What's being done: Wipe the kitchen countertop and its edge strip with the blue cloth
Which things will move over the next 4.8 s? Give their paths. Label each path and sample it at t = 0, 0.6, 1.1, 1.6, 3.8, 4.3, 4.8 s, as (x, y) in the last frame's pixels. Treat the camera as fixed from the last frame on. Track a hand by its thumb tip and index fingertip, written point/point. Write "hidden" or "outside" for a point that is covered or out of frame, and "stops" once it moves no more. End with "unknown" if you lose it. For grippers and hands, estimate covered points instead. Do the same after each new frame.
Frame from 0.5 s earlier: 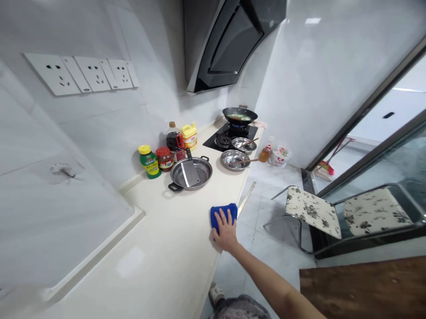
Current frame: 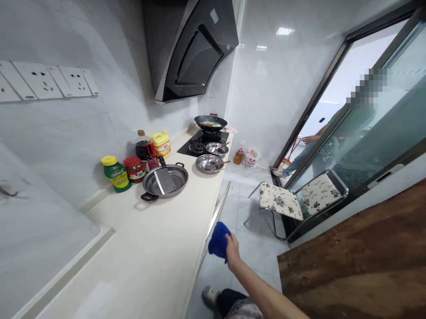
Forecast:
blue cloth: (219, 241) (218, 213) (218, 219) (227, 190) (225, 193) (219, 209) (220, 215)
right hand: (229, 233)/(224, 228) (220, 215)/(217, 206) (220, 230)/(214, 218) (229, 195)/(224, 189) (225, 201)/(221, 191) (219, 221)/(213, 207) (221, 226)/(215, 212)

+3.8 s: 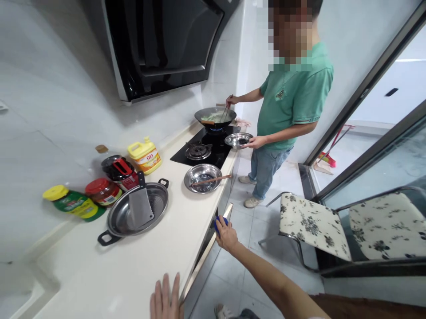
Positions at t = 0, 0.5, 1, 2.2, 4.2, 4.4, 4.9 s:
blue cloth: (221, 225) (207, 253) (208, 264) (224, 236) outside outside (205, 291)
cabinet door with metal edge strip: (208, 248) (208, 248) (213, 255) (213, 260) (225, 276) (223, 272) (221, 273)
right hand: (219, 238)/(216, 221) (205, 276)/(201, 249) (207, 286)/(202, 258) (226, 248)/(220, 229) (240, 258)/(234, 253) stops

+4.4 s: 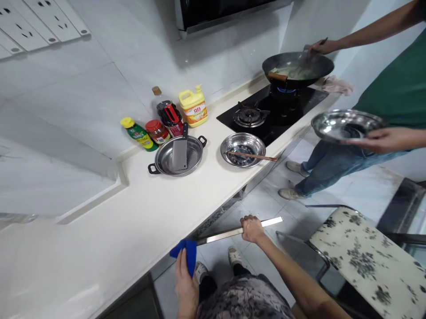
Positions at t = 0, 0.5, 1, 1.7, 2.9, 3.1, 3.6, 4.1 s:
blue cloth: (186, 254) (207, 239) (214, 239) (201, 245) (208, 242) (199, 243) (196, 244) (231, 232)
left hand: (190, 267)/(184, 248) (211, 248)/(211, 233) (223, 240)/(221, 229) (208, 248)/(207, 234) (215, 248)/(214, 233) (205, 249)/(205, 236) (196, 258)/(202, 246) (208, 254)/(206, 233)
right hand: (245, 233)/(242, 226) (244, 233)/(242, 226) (244, 233)/(243, 227) (247, 234)/(245, 230) (247, 235)/(243, 230) (221, 249)/(211, 228) (206, 246)/(202, 235) (236, 226)/(236, 223)

